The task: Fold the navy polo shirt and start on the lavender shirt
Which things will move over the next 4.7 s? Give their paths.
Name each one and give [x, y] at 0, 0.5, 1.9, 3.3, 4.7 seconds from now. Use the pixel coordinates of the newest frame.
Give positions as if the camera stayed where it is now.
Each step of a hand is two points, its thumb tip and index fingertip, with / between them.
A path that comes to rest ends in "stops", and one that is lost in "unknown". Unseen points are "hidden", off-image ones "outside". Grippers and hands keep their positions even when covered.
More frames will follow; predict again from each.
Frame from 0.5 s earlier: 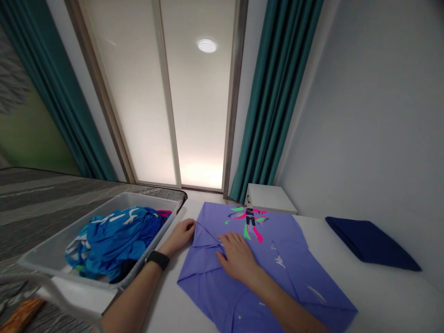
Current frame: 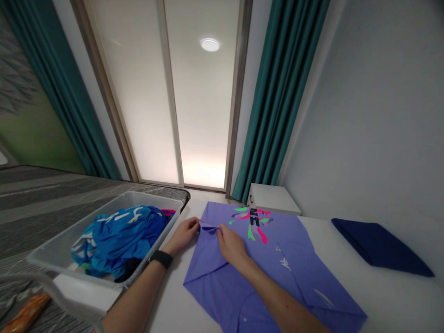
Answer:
left hand: [202, 223]/[204, 229] [204, 224]/[204, 224] [182, 288]/[184, 286] [207, 225]/[210, 223] [205, 227]/[209, 223]
right hand: [219, 231]/[217, 231] [224, 240]/[226, 225] [232, 278]/[221, 265] [235, 270]/[226, 259] [232, 229]/[230, 228]

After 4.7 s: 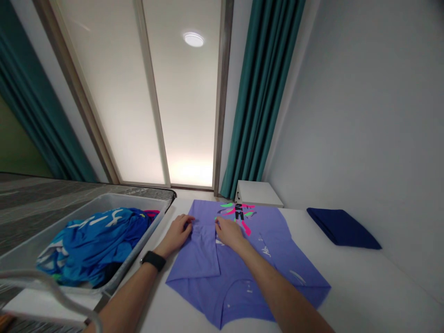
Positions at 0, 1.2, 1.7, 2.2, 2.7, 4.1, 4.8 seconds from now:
left hand: [191, 225]/[195, 221] [207, 274]/[205, 277] [196, 237]/[202, 236] [186, 222]/[193, 218] [185, 222]/[191, 219] [187, 218]/[191, 217] [193, 223]/[198, 213]
right hand: [218, 225]/[216, 224] [218, 226]/[216, 226] [223, 232]/[217, 225] [222, 231]/[217, 229] [223, 229]/[218, 225] [190, 255]/[193, 235] [201, 246]/[206, 228]

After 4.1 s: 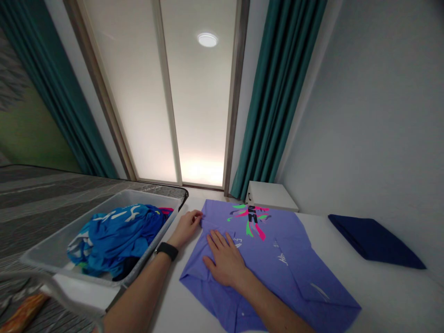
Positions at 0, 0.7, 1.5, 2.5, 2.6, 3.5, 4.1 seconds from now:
left hand: [200, 217]/[204, 216] [206, 222]/[210, 212] [203, 260]/[211, 238] [186, 274]/[199, 252] [193, 272]/[202, 246] [221, 296]/[228, 260] [203, 293]/[206, 297]
right hand: [203, 256]/[206, 234] [214, 246]/[219, 228] [214, 248]/[221, 229] [248, 259]/[244, 242] [262, 261]/[256, 244] [263, 307]/[255, 272] [235, 328]/[239, 332]

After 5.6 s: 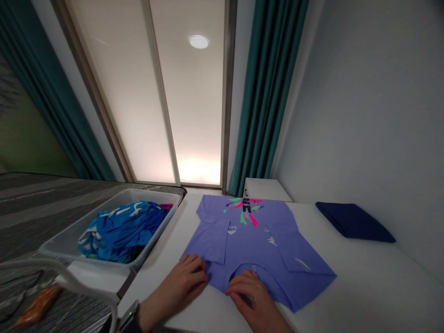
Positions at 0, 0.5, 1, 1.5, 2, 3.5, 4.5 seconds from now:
left hand: [205, 281]/[206, 288] [202, 297]/[220, 276] [201, 325]/[219, 286] [185, 296]/[201, 272] [200, 317]/[217, 277] [203, 258]/[208, 237] unknown
right hand: [230, 294]/[224, 300] [232, 300]/[230, 306] [231, 308]/[219, 302] [230, 294]/[216, 286] [217, 287]/[212, 261] [218, 288]/[210, 263] [228, 310]/[210, 282]

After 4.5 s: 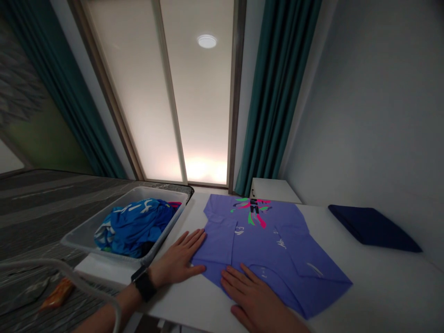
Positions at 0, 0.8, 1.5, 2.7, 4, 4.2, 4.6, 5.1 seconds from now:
right hand: [236, 311]/[218, 281] [235, 292]/[231, 290] [237, 282]/[229, 284] [238, 288]/[231, 280] [237, 305]/[233, 305] [239, 310]/[229, 303] [240, 315]/[225, 302] [241, 314]/[226, 302]

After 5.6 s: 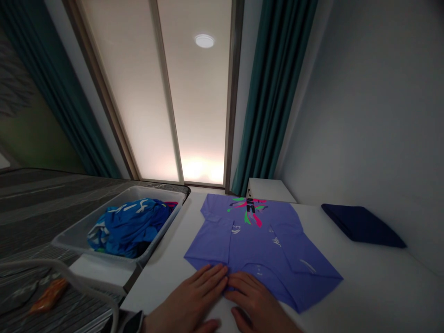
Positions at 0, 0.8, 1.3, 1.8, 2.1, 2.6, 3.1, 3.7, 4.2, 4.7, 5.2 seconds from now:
left hand: [216, 328]/[233, 283] [186, 291]/[200, 267] [242, 283]/[252, 257] [242, 293]/[252, 263] [238, 274]/[247, 247] [218, 231]/[220, 217] [218, 233]/[219, 218] [211, 228]/[211, 215] [214, 230]/[213, 216] [224, 240]/[227, 224] [239, 257]/[243, 237]
right hand: [237, 310]/[221, 299] [238, 309]/[229, 305] [278, 268]/[261, 256] [281, 280]/[270, 258] [275, 270]/[266, 249] [240, 236]/[233, 223] [227, 235]/[227, 221] [271, 235]/[270, 222] [277, 236]/[275, 224] [262, 242]/[259, 229] [261, 242]/[259, 229]

